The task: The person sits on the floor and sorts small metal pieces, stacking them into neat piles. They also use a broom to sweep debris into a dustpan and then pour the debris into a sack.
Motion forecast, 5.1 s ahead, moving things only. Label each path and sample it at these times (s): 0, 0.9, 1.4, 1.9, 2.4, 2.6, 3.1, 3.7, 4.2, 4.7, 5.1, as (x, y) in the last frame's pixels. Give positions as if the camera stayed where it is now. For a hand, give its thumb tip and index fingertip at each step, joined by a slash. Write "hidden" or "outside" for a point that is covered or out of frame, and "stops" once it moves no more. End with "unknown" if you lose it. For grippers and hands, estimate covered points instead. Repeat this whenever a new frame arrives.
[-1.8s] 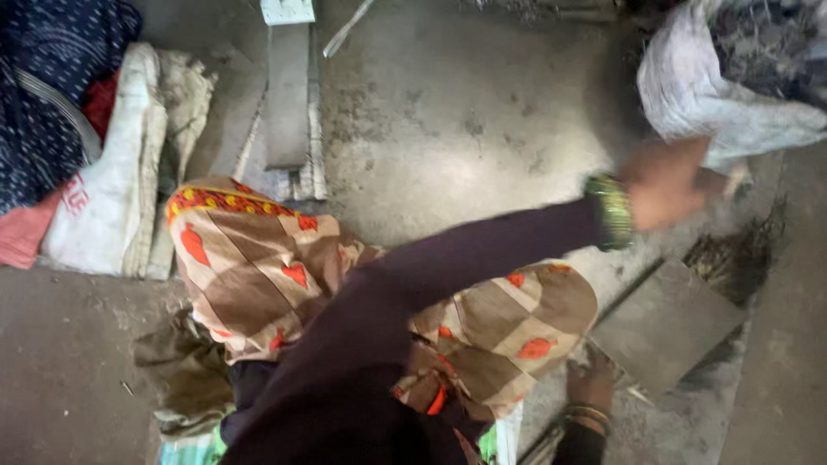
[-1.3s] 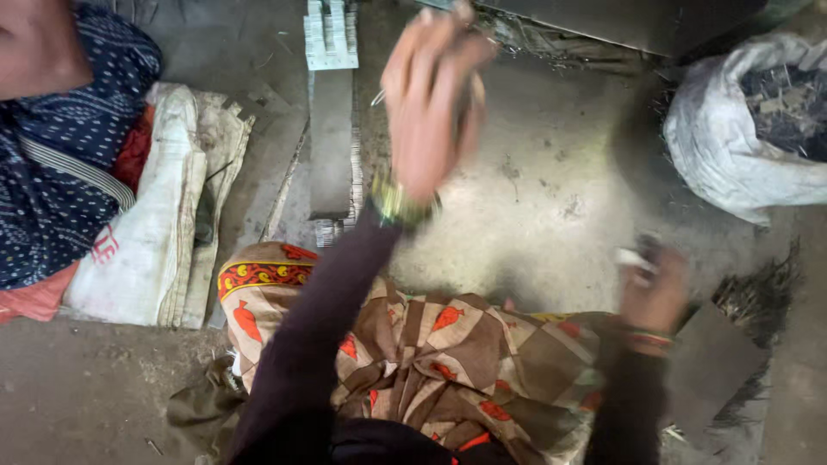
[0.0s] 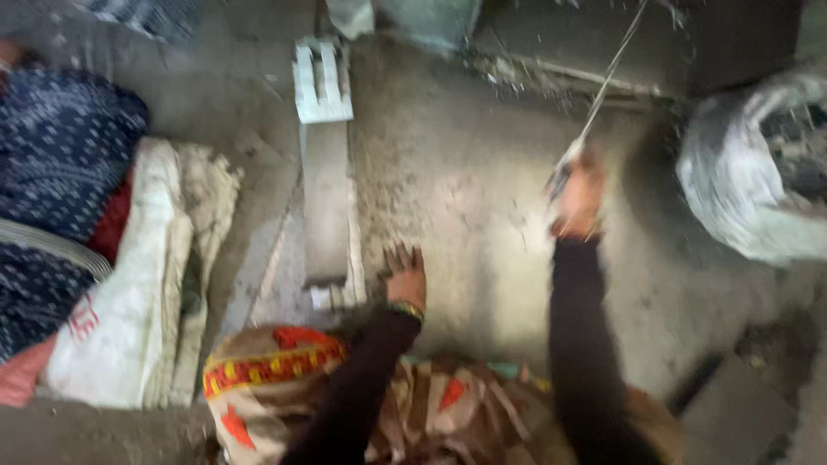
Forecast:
twisted metal wire rod: (612, 72) (536, 186) (537, 183) (537, 179) (556, 192) (564, 198) (586, 213) (595, 196) (601, 182) (617, 179) (577, 269)
heap of notched metal plates: hidden outside outside (508, 169) (508, 169) (521, 127) (534, 151) (548, 116) (554, 159) (531, 225) (518, 279)
left hand: (414, 278)/(415, 244) (406, 272)/(413, 239) (406, 288)/(412, 248) (405, 284)/(411, 247) (412, 282)/(417, 245) (409, 283)/(413, 244) (410, 267)/(416, 236) (410, 271)/(413, 243) (433, 306)/(422, 268) outside outside
right hand: (574, 155)/(566, 159) (502, 329)/(516, 299) (577, 29)/(595, 7) (518, 330)/(528, 301) (546, 12)/(556, 1) (564, 89)/(572, 55) (560, 389)/(575, 358) (615, 64)/(623, 43) (580, 298)/(592, 267) (601, 280)/(609, 255) (559, 407)/(569, 365)

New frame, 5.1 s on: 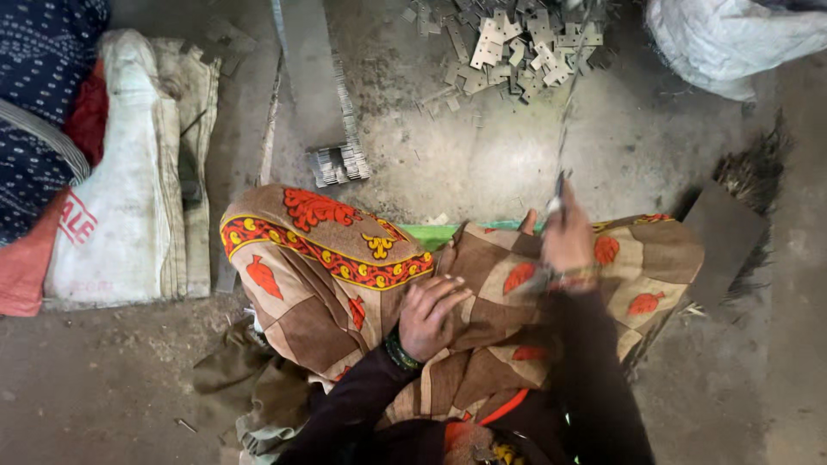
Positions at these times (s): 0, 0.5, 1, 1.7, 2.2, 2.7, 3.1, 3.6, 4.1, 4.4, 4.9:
twisted metal wire rod: (569, 110) (607, 25) (559, 102) (537, 79) (574, 121) (550, 119) (573, 111) (537, 52) (437, 20) (406, 21) (406, 21)
heap of notched metal plates: (514, 49) (514, 49) (514, 49) (518, 70) (507, 78) (507, 78) (499, 76) (521, 62) (535, 51) (514, 71) (514, 89)
left hand: (450, 307)/(467, 289) (461, 208)/(481, 183) (479, 281)/(497, 266) (468, 263)/(486, 235) (453, 167)/(454, 147) (469, 232)/(470, 225) (464, 278)/(462, 270) (447, 247)/(451, 237) (450, 183)/(446, 169) (448, 178)/(447, 164) (426, 161)/(420, 121)
right hand: (560, 217)/(566, 182) (580, 153)/(589, 112) (548, 229)/(555, 197) (528, 183)/(535, 165) (558, 262)/(562, 238) (543, 280)/(553, 246) (555, 271)/(558, 242) (491, 169)/(496, 144) (448, 51)/(454, 33) (568, 37)/(583, 26) (635, 37)/(643, 20)

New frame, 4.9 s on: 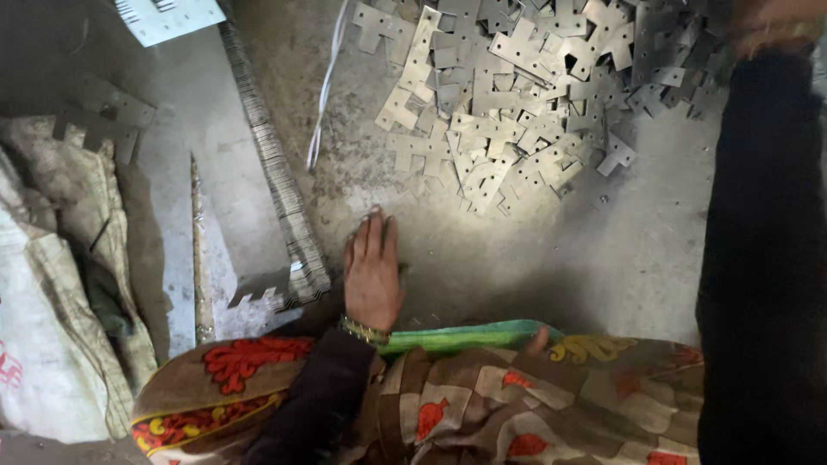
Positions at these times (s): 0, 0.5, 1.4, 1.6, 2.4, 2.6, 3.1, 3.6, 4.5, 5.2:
heap of notched metal plates: (517, 97) (510, 111) (494, 141) (494, 141) (494, 141) (494, 141) (481, 160) (405, 239) stops
small stack of notched metal plates: hidden hidden (419, 262) (408, 257) (394, 259) (399, 258) (342, 290) (360, 247) (344, 244) (345, 253)
left hand: (405, 270)/(390, 222) (405, 277)/(384, 224) (410, 244)/(431, 242) (404, 242)/(421, 233) (394, 240)/(414, 226) (399, 241)/(419, 227) (339, 280)/(354, 260) (351, 234)/(371, 230) (332, 231)/(351, 224) (339, 237)/(366, 238)

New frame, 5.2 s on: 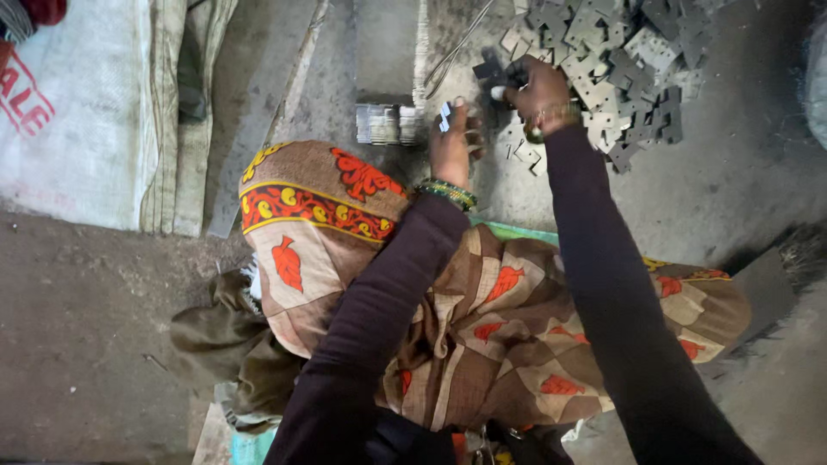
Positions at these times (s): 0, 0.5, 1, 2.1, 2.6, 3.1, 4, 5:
small stack of notched metal plates: (450, 123) (481, 143) (479, 131) (468, 117) (474, 148) (482, 141) (481, 153) (500, 152)
left hand: (457, 101)/(472, 117) (478, 97)/(502, 118) (488, 109)/(502, 108) (480, 110)/(489, 110) (468, 106)/(493, 123) (475, 111)/(499, 118) (491, 119)/(497, 131) (512, 120)/(517, 138)
right hand: (504, 95)/(518, 68) (589, 76)/(597, 54) (574, 140)/(582, 109) (529, 159)/(550, 133) (533, 157)/(548, 134) (546, 154)/(553, 131) (522, 173)/(529, 166) (552, 175)/(564, 167)

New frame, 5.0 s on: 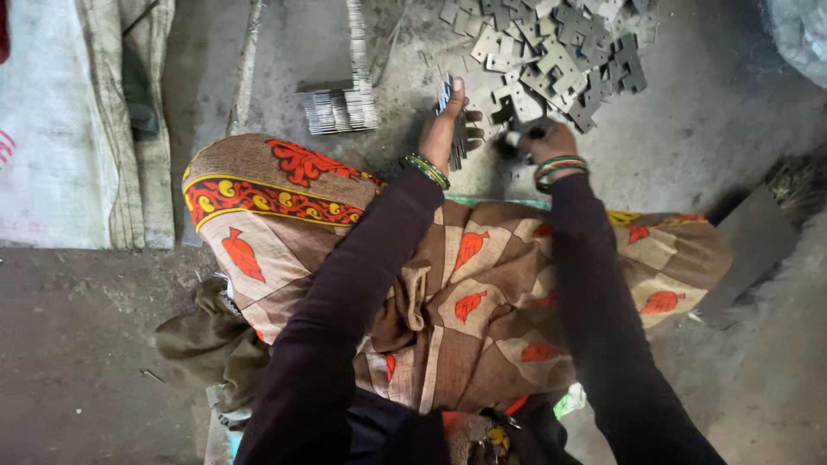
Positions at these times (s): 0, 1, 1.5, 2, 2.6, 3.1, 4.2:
small stack of notched metal plates: (452, 119) (458, 104) (445, 100) (426, 98) (433, 94) (451, 117) (473, 112)
left hand: (456, 82)/(470, 102) (446, 69)/(476, 79) (453, 68)/(460, 81) (429, 70)/(441, 81) (413, 66)/(450, 70) (450, 73)/(471, 86) (455, 76)/(491, 86)
right hand: (516, 137)/(527, 128) (514, 107)/(548, 84) (527, 100)/(529, 85) (519, 141)/(534, 115) (500, 101)/(510, 85) (534, 69)/(537, 63) (555, 79)/(566, 56)

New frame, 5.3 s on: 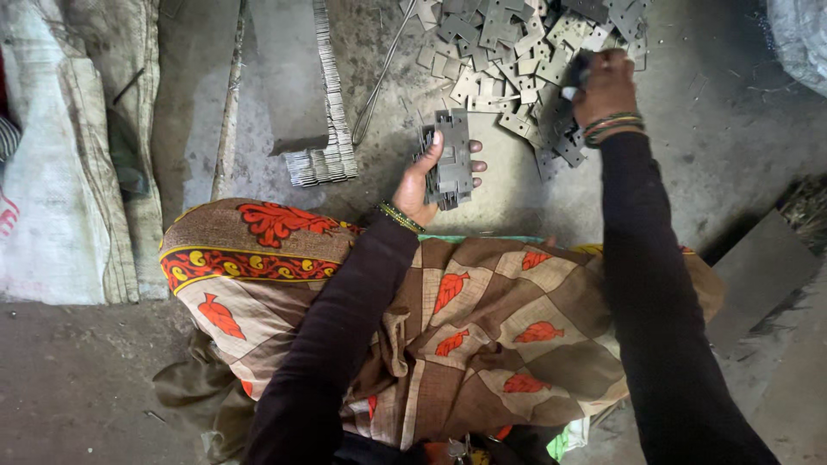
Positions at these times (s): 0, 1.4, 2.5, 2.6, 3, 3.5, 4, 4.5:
small stack of notched metal plates: (447, 159) (450, 154) (437, 148) (434, 150) (428, 151) (433, 149) (437, 157) (456, 170)
left hand: (434, 135)/(466, 129) (428, 135)/(462, 126) (427, 134)/(453, 120) (427, 135)/(451, 121) (420, 133)/(441, 127) (413, 132)/(447, 121) (421, 135)/(455, 128) (450, 154)/(474, 149)
right hand: (575, 93)/(587, 61) (552, 113)/(595, 85) (614, 100)/(632, 73) (583, 105)/(602, 72) (511, 103)/(523, 80) (559, 123)/(566, 116) (545, 117)/(553, 109) (524, 147)/(544, 123)

